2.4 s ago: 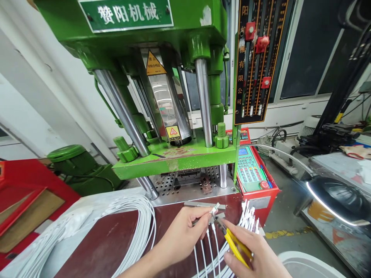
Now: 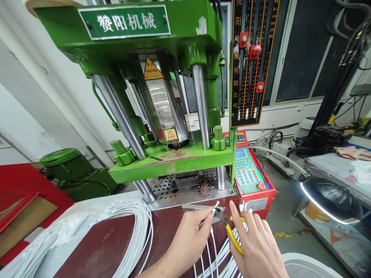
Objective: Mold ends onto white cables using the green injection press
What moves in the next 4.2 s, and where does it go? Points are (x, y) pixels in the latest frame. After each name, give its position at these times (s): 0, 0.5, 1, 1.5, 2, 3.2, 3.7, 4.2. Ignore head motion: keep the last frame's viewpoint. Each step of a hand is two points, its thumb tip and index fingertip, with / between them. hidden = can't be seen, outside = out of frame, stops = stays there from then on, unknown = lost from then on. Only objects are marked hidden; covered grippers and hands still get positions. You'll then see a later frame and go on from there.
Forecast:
yellow-handled cutting pliers: (232, 228) (231, 233) (230, 228) (229, 227) (233, 233) hidden outside (282, 238)
single white cable with connector: (211, 213) (210, 212) (211, 211) (212, 209) (211, 212) (209, 213) (238, 219) (262, 236)
left hand: (216, 213)/(217, 230) (214, 209)/(220, 221) (214, 210)/(208, 234) (216, 213)/(221, 222) (215, 213)/(226, 217) (210, 213)/(219, 215) (242, 213)/(239, 227) (271, 235)/(266, 249)
right hand: (233, 232)/(230, 204) (229, 240)/(222, 256) (228, 232)/(233, 201) (227, 233)/(231, 202) (230, 248)/(220, 218) unknown

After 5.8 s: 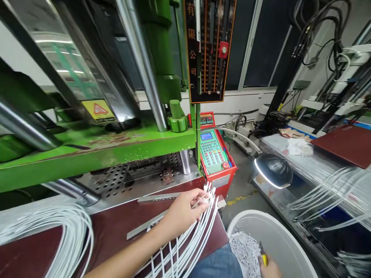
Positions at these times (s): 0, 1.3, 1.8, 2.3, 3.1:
yellow-handled cutting pliers: (264, 256) (138, 147) (128, 133) (142, 135) (142, 135)
metal jig bar with four white cables: (148, 225) (148, 225) (148, 225) (148, 225) (149, 210)
right hand: (260, 255)/(257, 259) (92, 165)/(102, 145) (110, 134)/(131, 134) (144, 205)/(145, 200) (171, 207)/(167, 203)

